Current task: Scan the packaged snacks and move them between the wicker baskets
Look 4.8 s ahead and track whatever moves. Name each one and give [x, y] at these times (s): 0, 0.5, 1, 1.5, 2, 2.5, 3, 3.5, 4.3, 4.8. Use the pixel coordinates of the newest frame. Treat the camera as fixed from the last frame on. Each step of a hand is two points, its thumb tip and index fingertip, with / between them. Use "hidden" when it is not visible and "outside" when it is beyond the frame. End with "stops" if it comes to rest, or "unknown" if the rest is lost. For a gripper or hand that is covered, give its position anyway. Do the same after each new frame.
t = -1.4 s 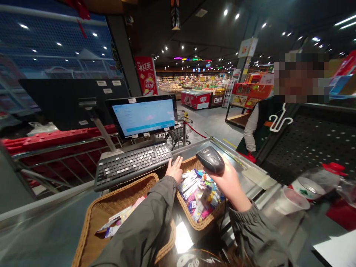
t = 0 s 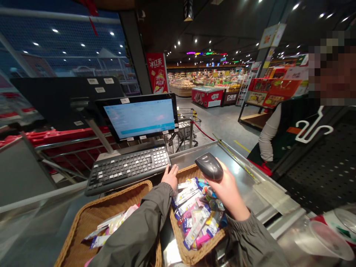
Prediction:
black handheld barcode scanner: [209, 166] [211, 169] [217, 172] [207, 177] [174, 173] [148, 184] [138, 191] [137, 192] [131, 195] [184, 188]
white and blue snack stick: [186, 184] [186, 184] [186, 178] [182, 163] [158, 146] [140, 148] [133, 150] [127, 158] [121, 219] [121, 219]
left hand: [177, 184]/[177, 182] [176, 180]/[179, 179] [177, 176]/[178, 180] [171, 167]/[171, 170] [136, 151]/[137, 155] [118, 151]/[120, 153] [109, 153]/[113, 154] [101, 163]/[105, 165] [108, 216]/[110, 216] [155, 201]/[155, 197]
right hand: [204, 174]/[207, 161] [207, 177]/[209, 163] [210, 182]/[215, 167] [202, 187]/[208, 167] [169, 190]/[174, 166] [141, 198]/[144, 175] [129, 207]/[134, 183] [126, 209]/[138, 180] [120, 212]/[132, 186] [172, 199]/[186, 177]

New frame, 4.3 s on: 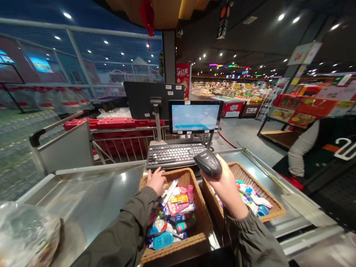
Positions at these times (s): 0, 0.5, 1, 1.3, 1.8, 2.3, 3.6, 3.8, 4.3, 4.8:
black handheld barcode scanner: [208, 163] [246, 165] [265, 164] [263, 160] [260, 157] [264, 157] [217, 159] [214, 160] [211, 161] [204, 158]
white and blue snack stick: hidden hidden [225, 183] [225, 181] [224, 179] [231, 170] [197, 135] [195, 135] [187, 136] [177, 152]
left hand: [165, 185]/[166, 186] [203, 180]/[201, 178] [219, 180]/[220, 180] [221, 179]/[219, 179] [219, 184]/[219, 184] [224, 173]/[223, 172] [187, 139]/[188, 139] [184, 139]/[185, 140] [177, 141]/[178, 142] [167, 157]/[167, 158]
right hand: [203, 171]/[206, 158] [238, 170]/[244, 160] [258, 169]/[265, 158] [257, 164]/[262, 156] [255, 160]/[258, 154] [259, 161]/[263, 154] [213, 166]/[215, 153] [211, 168]/[212, 155] [207, 169]/[212, 154] [200, 164]/[203, 154]

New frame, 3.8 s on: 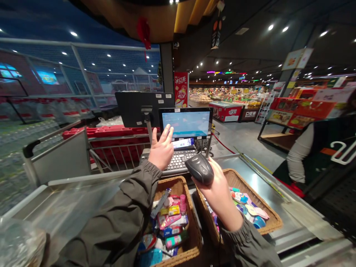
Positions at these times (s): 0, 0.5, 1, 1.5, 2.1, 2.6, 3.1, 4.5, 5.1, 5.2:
black handheld barcode scanner: [200, 169] [197, 170] [191, 166] [188, 172] [222, 171] [252, 171] [250, 163] [216, 160] [196, 165] [195, 166]
white and blue snack stick: [182, 143] [174, 144] [166, 161] [151, 194] [151, 199] [150, 204] stops
white and blue snack stick: hidden hidden hidden hidden hidden hidden [220, 194] [196, 143] [176, 145] [174, 146]
left hand: [171, 148]/[173, 148] [165, 150]/[167, 150] [155, 167]/[157, 167] [146, 204]/[146, 198] [182, 198]/[178, 193] [215, 196]/[215, 194] [215, 204]/[215, 193] [187, 149]/[185, 147] [166, 152]/[165, 149] [165, 152]/[164, 150]
right hand: [196, 178]/[198, 164] [192, 179]/[197, 163] [186, 173]/[191, 162] [182, 180]/[188, 168] [213, 178]/[223, 165] [243, 177]/[251, 165] [243, 168]/[249, 158] [211, 167]/[215, 153] [191, 174]/[194, 161] [190, 175]/[192, 162]

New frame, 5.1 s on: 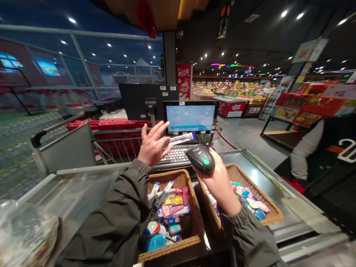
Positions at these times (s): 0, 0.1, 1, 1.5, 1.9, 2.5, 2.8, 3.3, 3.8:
black handheld barcode scanner: [201, 159] [200, 160] [193, 166] [229, 166] [257, 167] [251, 154] [248, 153] [248, 154] [229, 153]
white and blue snack stick: [181, 139] [179, 139] [166, 187] hidden hidden hidden hidden hidden hidden
white and blue snack stick: hidden hidden hidden hidden hidden [223, 190] [224, 187] [224, 156] [197, 139]
left hand: [171, 145]/[170, 142] [170, 146]/[169, 143] [159, 194]/[158, 192] [190, 203]/[190, 186] [218, 199]/[219, 194] [223, 190]/[225, 191] [221, 190]/[221, 188] [215, 158]/[216, 159] [189, 142]/[190, 140]
right hand: [196, 167]/[199, 154] [195, 169]/[197, 155] [189, 175]/[193, 164] [221, 171]/[230, 160] [248, 171]/[258, 161] [246, 159]/[252, 150] [243, 157]/[250, 148] [242, 157]/[250, 149] [224, 158]/[228, 147]

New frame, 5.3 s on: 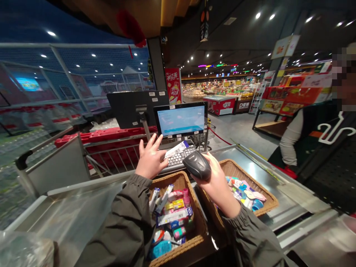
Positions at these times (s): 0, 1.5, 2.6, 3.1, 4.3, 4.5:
black handheld barcode scanner: [197, 165] [242, 169] [230, 155] [208, 156] [195, 174] [193, 179]
white and blue snack stick: [176, 150] hidden hidden [165, 224] stops
white and blue snack stick: hidden [221, 184] [202, 141] [184, 136] [173, 160] [167, 172]
left hand: [166, 158]/[167, 156] [218, 198]/[223, 190] [195, 149]/[195, 148] [174, 143]/[176, 142] [165, 171]/[164, 168] [163, 186]/[160, 183]
right hand: [196, 174]/[196, 160] [236, 175]/[241, 165] [226, 162]/[229, 149] [204, 164]/[204, 151] [193, 182]/[193, 171] [191, 188]/[191, 176]

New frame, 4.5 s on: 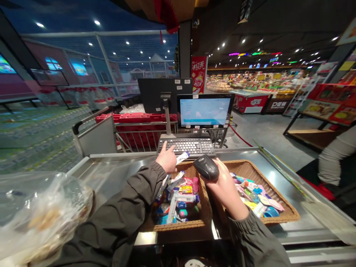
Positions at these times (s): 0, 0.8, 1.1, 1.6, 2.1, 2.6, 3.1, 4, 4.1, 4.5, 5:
black handheld barcode scanner: [206, 168] [203, 175] [243, 176] [286, 182] [281, 175] [280, 170] [267, 165] [212, 144] [210, 146] [205, 151] [204, 155]
white and blue snack stick: [181, 157] [173, 191] [177, 191] [182, 191] [182, 191] [182, 191] hidden hidden hidden hidden hidden
yellow candy pack: hidden hidden hidden [254, 204] [254, 204] [251, 199] [240, 159] [199, 128] [197, 127] [190, 130] [183, 138]
left hand: [176, 169]/[174, 165] [177, 195]/[172, 189] [213, 197]/[210, 190] [247, 208]/[249, 199] [250, 206]/[252, 202] [251, 206]/[251, 198] [230, 161]/[231, 161] [190, 131]/[191, 131] [188, 132]/[189, 131] [183, 134]/[184, 133] [177, 140]/[177, 141]
right hand: [203, 175]/[204, 164] [201, 184]/[203, 171] [237, 183]/[242, 171] [276, 186]/[285, 177] [275, 180]/[282, 172] [272, 176]/[279, 167] [260, 170]/[267, 160] [208, 152]/[210, 139] [206, 154]/[208, 142] [201, 159]/[202, 147] [200, 163]/[203, 151]

